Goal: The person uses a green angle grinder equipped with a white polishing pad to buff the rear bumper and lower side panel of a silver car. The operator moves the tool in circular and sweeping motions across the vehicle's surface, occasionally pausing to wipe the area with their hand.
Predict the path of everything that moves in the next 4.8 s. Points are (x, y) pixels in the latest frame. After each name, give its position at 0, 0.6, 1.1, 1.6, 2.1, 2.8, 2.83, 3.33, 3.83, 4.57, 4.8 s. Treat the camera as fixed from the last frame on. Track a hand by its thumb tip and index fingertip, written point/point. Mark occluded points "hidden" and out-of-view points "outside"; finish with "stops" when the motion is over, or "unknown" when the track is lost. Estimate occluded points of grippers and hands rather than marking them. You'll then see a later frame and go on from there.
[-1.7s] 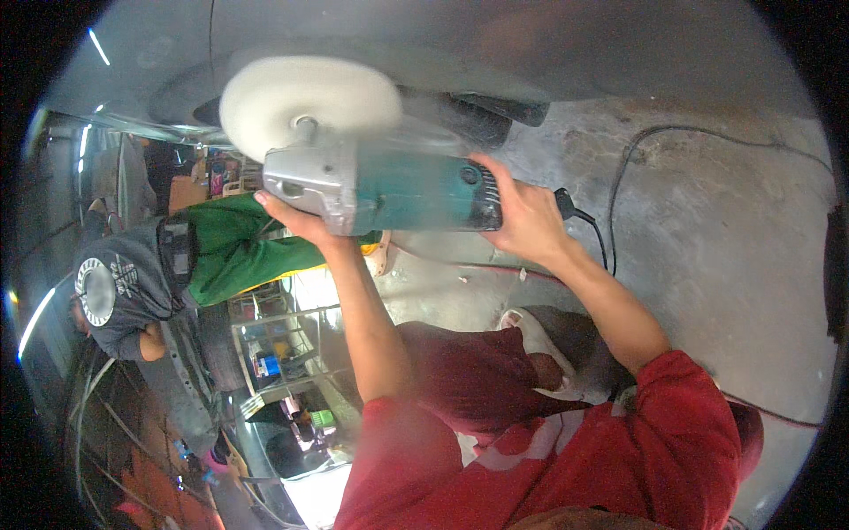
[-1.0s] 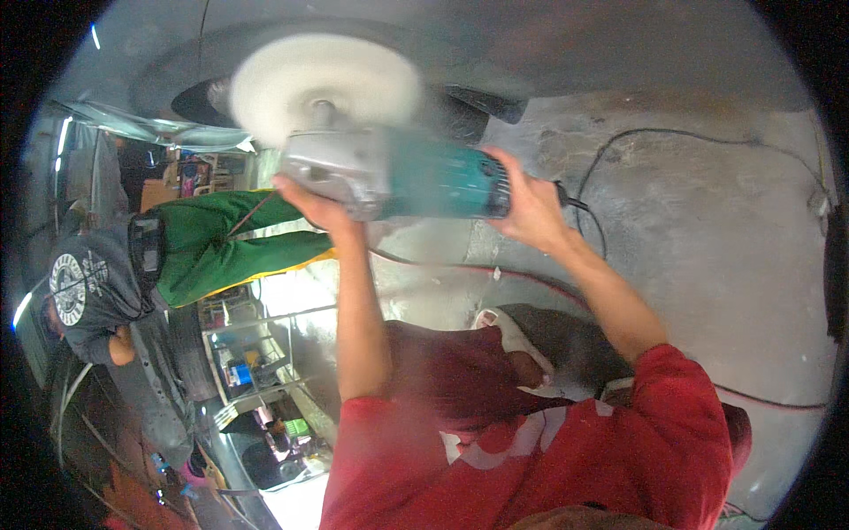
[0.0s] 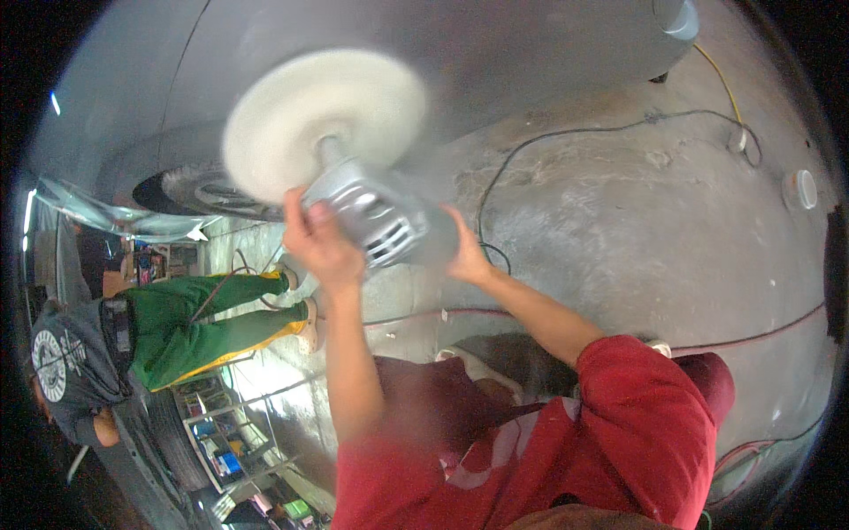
green angle grinder with white polishing pad: (378, 216) (494, 175) (542, 170) (545, 184) (526, 189) (472, 151) (502, 137) (552, 144) (613, 121) (465, 222) (445, 263)
left hand: (315, 199)/(318, 194) (519, 133)/(490, 136) (620, 152)/(582, 136) (621, 159)/(581, 150) (592, 175)/(552, 163) (357, 129)/(351, 126) (394, 99)/(381, 99) (425, 101)/(419, 99) (486, 24)/(463, 50) (375, 324)/(383, 231) (360, 313)/(397, 235)
right hand: (426, 266)/(438, 204) (474, 254)/(489, 205) (478, 253)/(480, 218) (479, 269)/(473, 259) (456, 284)/(450, 263) (561, 223)/(558, 145) (578, 217)/(579, 140) (616, 218)/(623, 142) (672, 225)/(677, 141) (592, 269)/(588, 178) (576, 283)/(556, 189)

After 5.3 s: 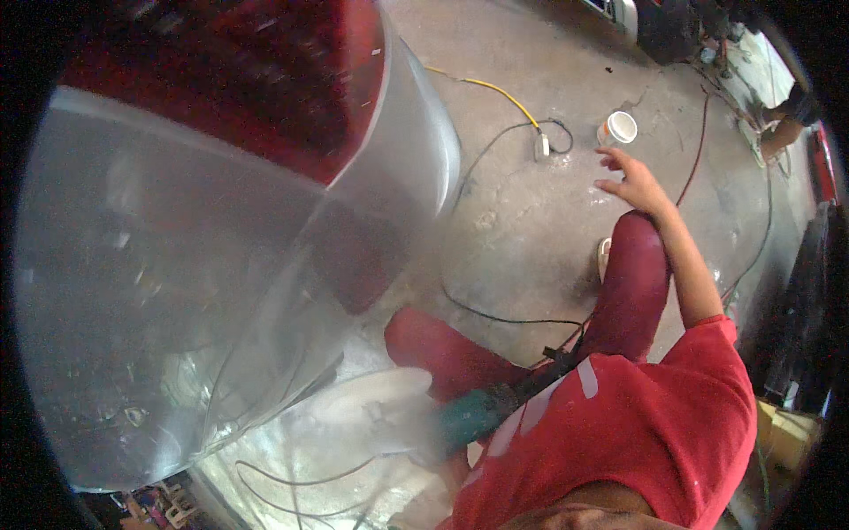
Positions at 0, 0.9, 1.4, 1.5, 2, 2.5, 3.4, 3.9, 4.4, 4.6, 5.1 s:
green angle grinder with white polishing pad: (431, 424) (612, 334) (595, 438) (587, 449) (491, 439) (486, 431) (504, 459) (445, 427) (432, 414) (434, 405) (427, 414)
left hand: (388, 448)/(400, 409) (661, 407)/(566, 353) (635, 501)/(555, 483) (623, 511)/(543, 486) (528, 496)/(452, 469) (513, 496)/(437, 452) (525, 516)/(460, 476) (437, 477)/(407, 433) (413, 458)/(400, 418) (412, 450)/(399, 413) (405, 454)/(394, 416)
right hand: (602, 188)/(599, 149) (680, 305)/(607, 290) (608, 149)/(597, 116) (605, 151)/(596, 118) (626, 167)/(609, 136) (621, 158)/(599, 133) (570, 131)/(560, 107) (483, 200)/(467, 196) (457, 244)/(439, 217) (472, 194)/(468, 185) (439, 245)/(414, 251)

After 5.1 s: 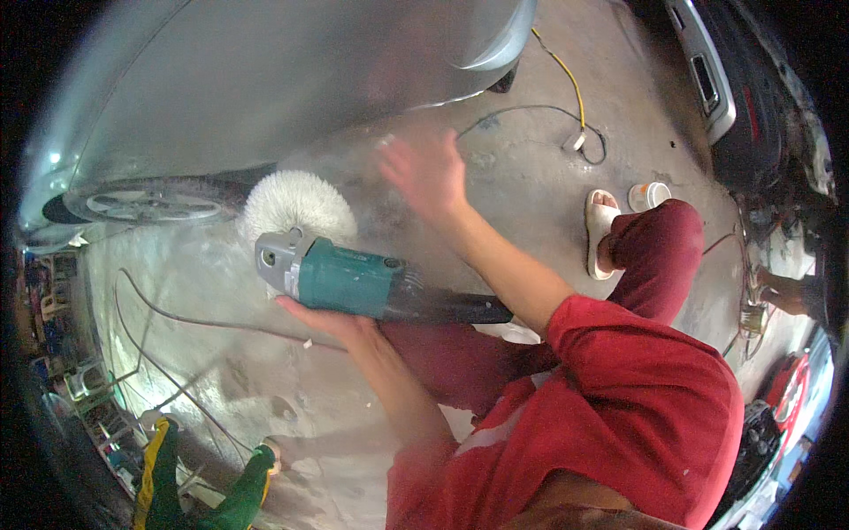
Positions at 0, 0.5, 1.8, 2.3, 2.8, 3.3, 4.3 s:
green angle grinder with white polishing pad: (325, 276) (323, 274) (336, 267) (338, 272) (335, 275) (343, 268) (348, 281)
left hand: (277, 301)/(292, 258) (280, 292)/(299, 254) (289, 278)/(314, 242) (291, 281)/(312, 251) (288, 284)/(308, 251) (295, 275)/(316, 244) (296, 293)/(317, 257)
right hand: (453, 126)/(422, 127) (589, 96)/(566, 78) (546, 95)/(547, 65) (513, 111)/(503, 93) (530, 110)/(549, 61) (439, 191)/(449, 112) (461, 131)/(427, 124)

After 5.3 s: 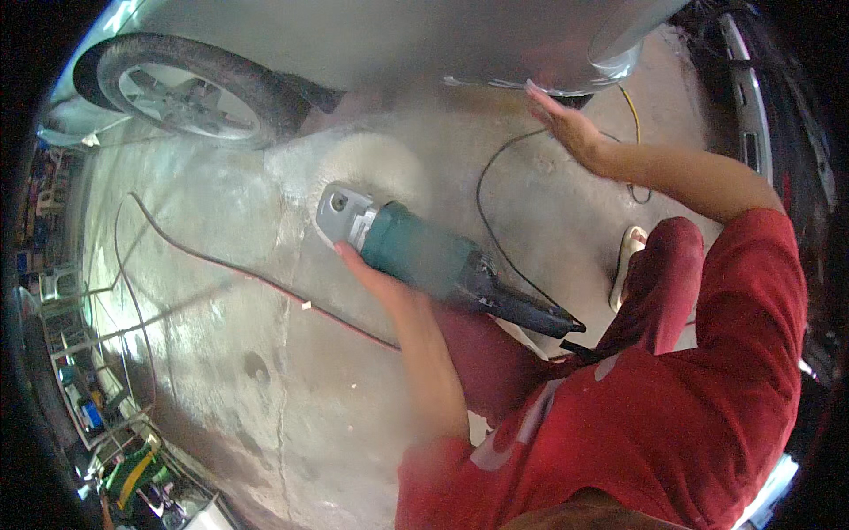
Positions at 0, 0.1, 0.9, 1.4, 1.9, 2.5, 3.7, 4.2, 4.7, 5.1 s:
green angle grinder with white polishing pad: (391, 242) (378, 240) (395, 250) (423, 282) (442, 287) (486, 185) (574, 170) (521, 165) (558, 168) (563, 168)
left hand: (334, 249)/(362, 211) (323, 251)/(351, 212) (346, 255)/(392, 215) (357, 266)/(420, 219) (354, 295)/(398, 227) (476, 315)/(381, 224) (515, 169)/(512, 157) (449, 177)/(450, 154) (466, 185)/(465, 163) (479, 184)/(476, 165)
right hand: (567, 132)/(533, 112) (558, 149)/(525, 125) (442, 125)/(430, 126) (423, 103)/(385, 87) (430, 148)/(408, 142) (593, 208)/(559, 126) (624, 191)/(612, 153) (583, 180)/(568, 138) (619, 196)/(606, 144) (623, 198)/(609, 146)

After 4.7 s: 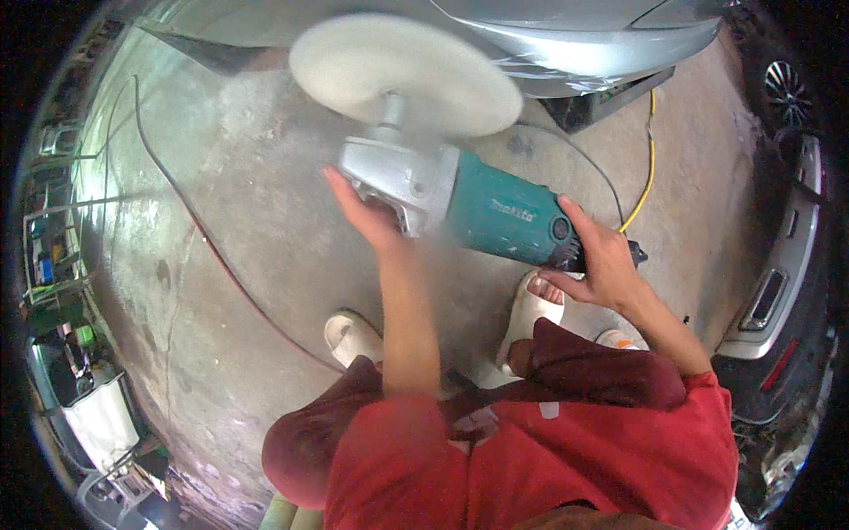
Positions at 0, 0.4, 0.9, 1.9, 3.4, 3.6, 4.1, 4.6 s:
green angle grinder with white polishing pad: (462, 197) (468, 201) (441, 181) (461, 171) (412, 149) (452, 180) (466, 186) (479, 206)
left hand: (318, 179)/(350, 147) (326, 184)/(358, 155) (338, 165)/(372, 142) (361, 165)/(391, 139) (305, 159)/(335, 129) (312, 183)/(346, 154) (343, 175)/(376, 149) (339, 187)/(362, 163)
right hand: (550, 275)/(562, 194) (552, 282)/(566, 198) (533, 246)/(526, 175) (559, 208)/(539, 155) (510, 180)/(490, 125) (538, 219)/(531, 162) (547, 233)/(544, 179) (553, 251)/(557, 193)

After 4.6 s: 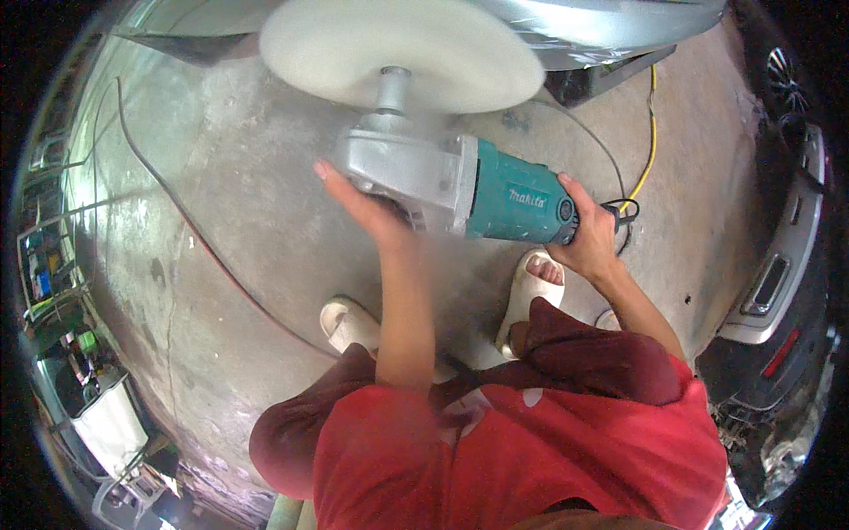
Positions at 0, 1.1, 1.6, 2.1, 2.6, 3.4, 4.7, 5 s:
green angle grinder with white polishing pad: (471, 187) (355, 124) (399, 162) (335, 120) (483, 156) (452, 149) (525, 189) (547, 199)
left hand: (319, 175)/(345, 147) (242, 133)/(279, 98) (225, 163)/(271, 124) (225, 129)/(262, 91) (365, 147)/(403, 123) (341, 170)/(370, 135) (424, 206)/(421, 169) (433, 221)/(481, 161)
right hand: (551, 232)/(554, 171) (461, 164)/(447, 105) (476, 203)/(490, 141) (443, 158)/(427, 101) (552, 197)/(546, 147) (541, 172)/(520, 123) (584, 202)/(584, 154) (595, 208)/(603, 159)

